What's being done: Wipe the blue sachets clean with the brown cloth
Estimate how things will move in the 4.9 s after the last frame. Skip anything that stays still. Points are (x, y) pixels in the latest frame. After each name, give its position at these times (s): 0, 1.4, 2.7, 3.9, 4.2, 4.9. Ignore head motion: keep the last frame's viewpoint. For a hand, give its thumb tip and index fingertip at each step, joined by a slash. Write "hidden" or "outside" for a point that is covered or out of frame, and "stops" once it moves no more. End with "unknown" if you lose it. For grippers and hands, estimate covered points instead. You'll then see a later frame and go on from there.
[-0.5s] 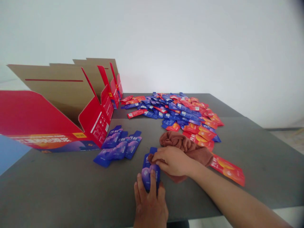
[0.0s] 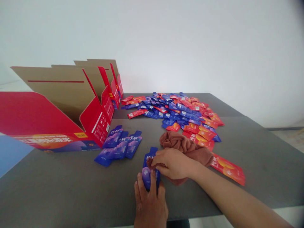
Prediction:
right hand: (158, 168)/(153, 169) (158, 163)/(154, 163) (158, 162)/(153, 163) (158, 164)/(153, 165) (157, 165)/(153, 166) (157, 167)/(153, 168)

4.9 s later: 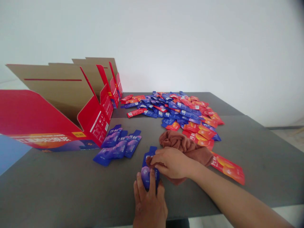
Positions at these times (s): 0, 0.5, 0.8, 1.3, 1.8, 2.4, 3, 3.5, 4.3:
right hand: (156, 167)/(152, 168) (158, 161)/(153, 161) (156, 167)/(153, 168) (157, 160)/(153, 160) (157, 163)/(153, 163) (157, 167)/(153, 168) (157, 159)/(153, 160) stops

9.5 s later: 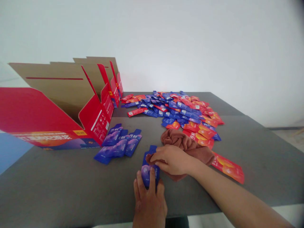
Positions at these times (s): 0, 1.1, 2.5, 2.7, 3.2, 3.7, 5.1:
right hand: (157, 164)/(151, 165) (157, 164)/(152, 164) (157, 168)/(151, 168) (157, 159)/(152, 158) (157, 167)/(150, 164) (157, 163)/(151, 161) (158, 160)/(152, 160)

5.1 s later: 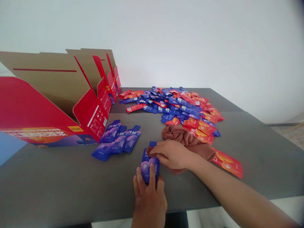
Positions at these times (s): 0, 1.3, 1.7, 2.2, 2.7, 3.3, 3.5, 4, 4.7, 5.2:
right hand: (158, 156)/(152, 156) (157, 156)/(151, 155) (156, 162)/(150, 162) (157, 164)/(150, 164) (157, 160)/(151, 159) (156, 160)/(150, 158) (156, 163)/(150, 162) (155, 159)/(151, 156) (156, 156)/(151, 155) (158, 163)/(150, 164)

